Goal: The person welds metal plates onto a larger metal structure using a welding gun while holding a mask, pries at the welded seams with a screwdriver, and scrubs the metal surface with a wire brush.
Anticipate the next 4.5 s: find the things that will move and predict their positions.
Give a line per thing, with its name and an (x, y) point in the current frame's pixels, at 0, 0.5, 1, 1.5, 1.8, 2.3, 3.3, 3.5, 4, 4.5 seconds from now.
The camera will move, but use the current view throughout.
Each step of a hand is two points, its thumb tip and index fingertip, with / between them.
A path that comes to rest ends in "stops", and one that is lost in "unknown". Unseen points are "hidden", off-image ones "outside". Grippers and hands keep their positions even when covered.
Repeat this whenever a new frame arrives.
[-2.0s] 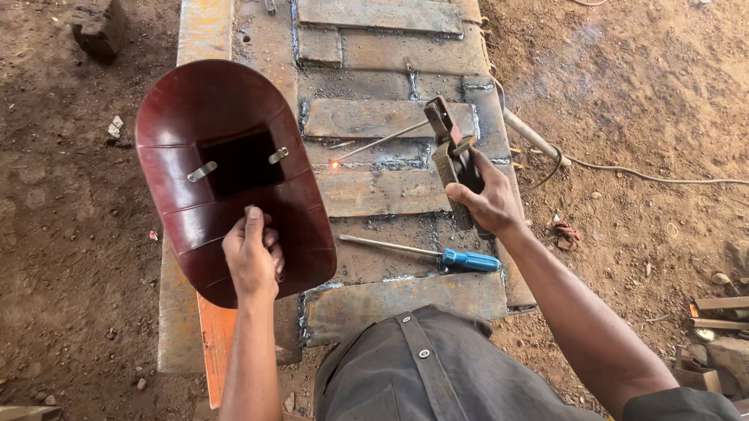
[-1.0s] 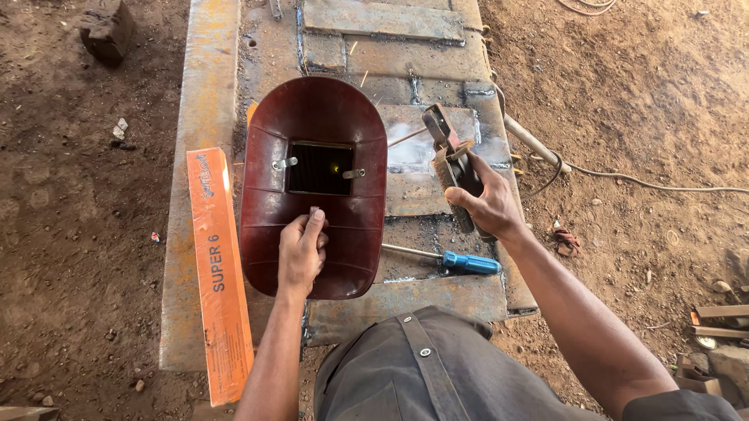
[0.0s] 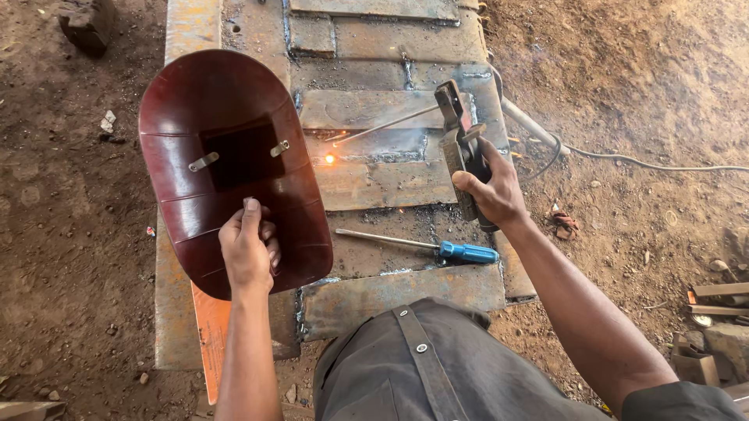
dark red welding mask: (234, 173) (259, 173) (315, 180) (329, 188) (328, 188) (328, 188) (330, 188) (330, 189) (318, 187) (229, 175)
left hand: (251, 198)/(269, 219) (272, 202)/(287, 220) (317, 205)/(325, 226) (331, 210)/(337, 230) (331, 209)/(336, 229) (330, 209)/(337, 231) (331, 209)/(338, 232) (331, 210)/(338, 233) (317, 209)/(327, 229) (247, 202)/(266, 221)

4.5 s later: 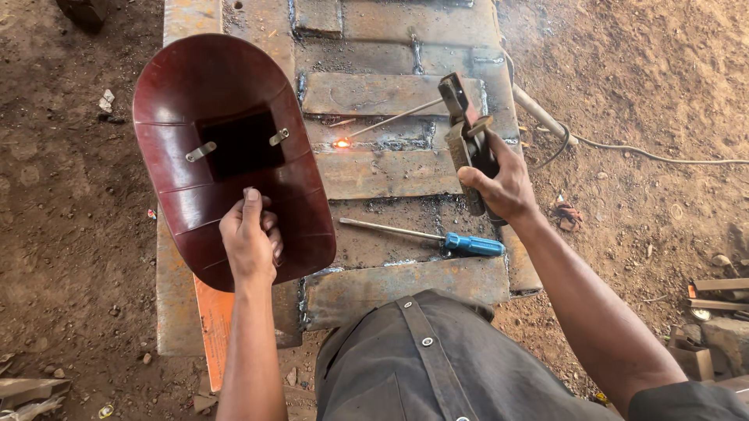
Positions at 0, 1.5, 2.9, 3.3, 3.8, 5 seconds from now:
dark red welding mask: (232, 161) (332, 177) (144, 238) (143, 252) (133, 250) (156, 260)
welding gun (electrode holder with rod): (470, 145) (465, 145) (664, 374) (657, 371) (647, 359) outside
blue-handled screwdriver: (438, 239) (438, 239) (438, 239) (438, 239) (438, 239) (496, 308)
left hand: (250, 189)/(269, 209) (332, 201)/(337, 222) (170, 252)/(178, 276) (168, 261)/(183, 276) (156, 277)/(130, 288) (511, 331)/(511, 333)
right hand: (462, 173)/(477, 133) (458, 172)/(472, 131) (662, 351)/(691, 344) (656, 347)/(677, 340) (634, 335)/(653, 334) outside

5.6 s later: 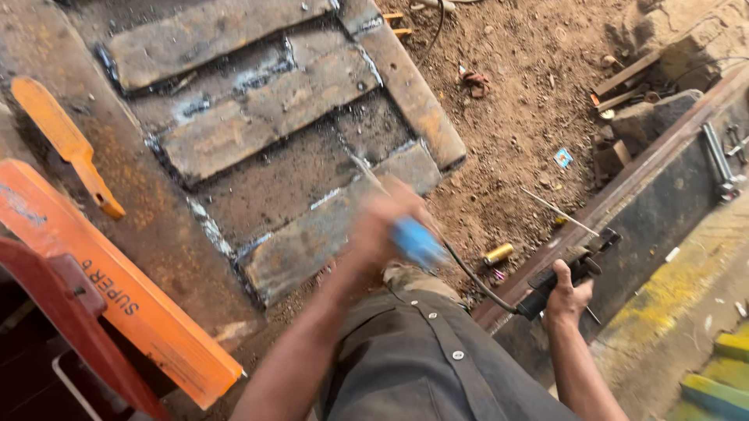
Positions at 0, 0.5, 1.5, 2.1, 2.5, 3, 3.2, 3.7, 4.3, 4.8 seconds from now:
welding gun (electrode holder with rod): (566, 272) (567, 286) (561, 272) (556, 256) (559, 257) (556, 249) (555, 246) (552, 253) stops
blue-handled screwdriver: (392, 210) (254, 185) (290, 198) (342, 211) (298, 200) (302, 198) (289, 196) (286, 182) (281, 180) (286, 165)
left hand: (420, 207)/(418, 212) (281, 168)/(276, 176) (301, 177)/(297, 186) (359, 196)/(352, 203) (312, 186)/(307, 195) (317, 176)/(313, 185) (317, 176)/(316, 189) (303, 159)/(302, 173) (293, 145)/(296, 162) (285, 129)/(287, 104)
right hand: (561, 244)/(578, 244) (559, 254)/(582, 258) (544, 240)/(569, 247) (536, 227)/(559, 228) (540, 232)/(561, 235) (538, 226)/(563, 227) (533, 227)/(550, 235) (529, 234)/(549, 241) (523, 232)/(546, 237) (523, 237)/(546, 240)

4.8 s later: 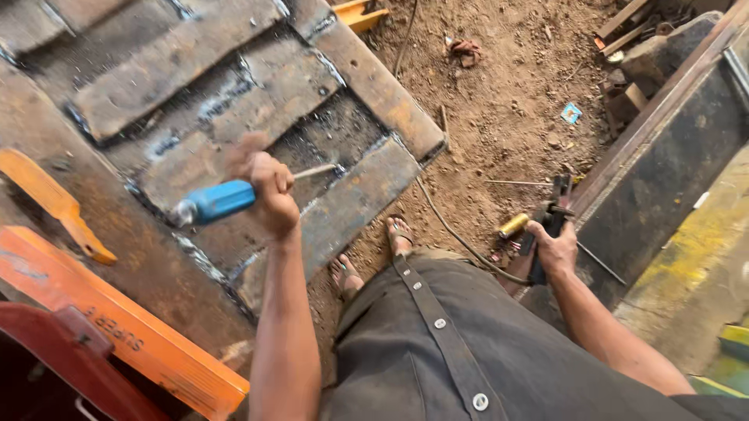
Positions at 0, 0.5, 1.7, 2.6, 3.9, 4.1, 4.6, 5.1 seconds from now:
welding gun (electrode holder with rod): (550, 228) (551, 221) (552, 195) (560, 240) (546, 192) (549, 195) (556, 238) (563, 218)
blue-handled screwdriver: (252, 191) (218, 200) (374, 239) (376, 207) (188, 217) (147, 242) (127, 251) (127, 251)
orange wire brush: (54, 202) (54, 202) (54, 202) (54, 202) (54, 202) (54, 202) (45, 201) (291, 207)
left hand: (239, 158)/(238, 132) (202, 153)/(197, 143) (418, 231)/(405, 234) (402, 225)/(398, 222) (228, 227)/(231, 234) (178, 227)/(175, 231) (80, 190)/(73, 218) (291, 218)/(285, 196)
right hand: (522, 212)/(548, 211) (525, 208)/(551, 209) (520, 183)/(546, 181) (526, 223)/(556, 227) (514, 177)/(539, 181) (518, 179)/(545, 180) (525, 219)/(559, 215) (532, 197)/(561, 194)

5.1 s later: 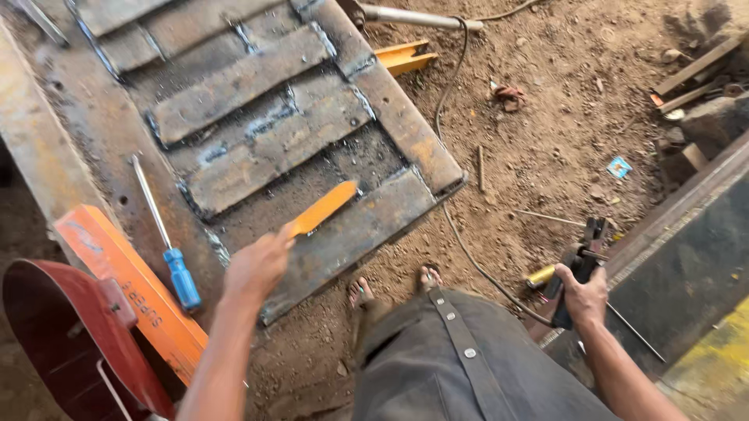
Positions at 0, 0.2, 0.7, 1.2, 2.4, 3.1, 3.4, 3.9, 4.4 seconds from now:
welding gun (electrode holder with rod): (578, 271) (577, 271) (579, 299) (547, 299) (544, 323) (537, 319) (535, 317) (528, 314) (526, 314)
orange wire brush: (307, 220) (309, 212) (283, 213) (309, 171) (333, 206) (322, 210) (296, 192) (302, 214) (334, 170)
left hand: (304, 229)/(304, 210) (295, 225)/(297, 202) (291, 216)/(292, 196) (287, 191)/(288, 172) (301, 212)/(290, 203) (288, 215)/(281, 203) (287, 208)/(281, 199) (285, 227)/(298, 204) (303, 206)/(308, 185)
right hand: (546, 245)/(580, 247) (545, 248)/(578, 248) (553, 272)/(585, 275) (522, 262)/(556, 269) (514, 292)/(549, 303) (508, 291)/(545, 301) (504, 287)/(543, 297) (498, 287)/(539, 295) (499, 286)/(536, 293)

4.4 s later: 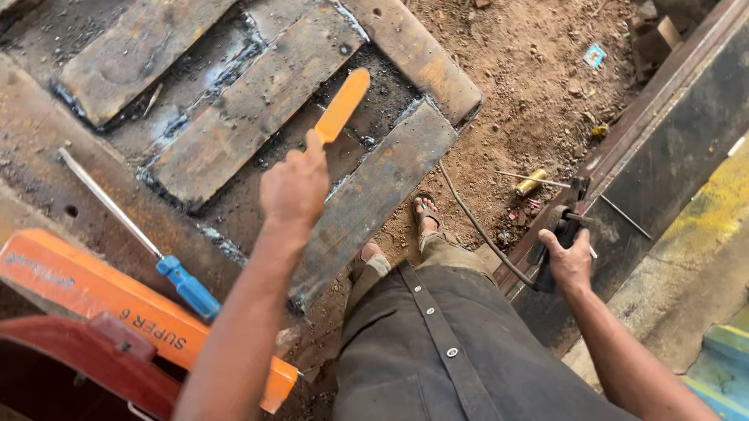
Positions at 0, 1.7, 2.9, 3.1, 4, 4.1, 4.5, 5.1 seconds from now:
dark red welding mask: (73, 374) hidden (79, 226) (119, 202) (237, 143) (261, 151) (325, 181) (322, 184)
welding gun (electrode holder with rod): (559, 234) (644, 168) (522, 195) (497, 192) (457, 190) (455, 186) (475, 201) (474, 200)
orange wire brush: (334, 119) hidden hidden hidden (176, 233) stops
right hand: (530, 213)/(563, 211) (653, 149)/(645, 152) (483, 275)/(568, 163) (461, 262)/(537, 162) (426, 253)/(494, 169) (424, 248)/(493, 167) (443, 257)/(509, 179) (439, 254)/(506, 177)

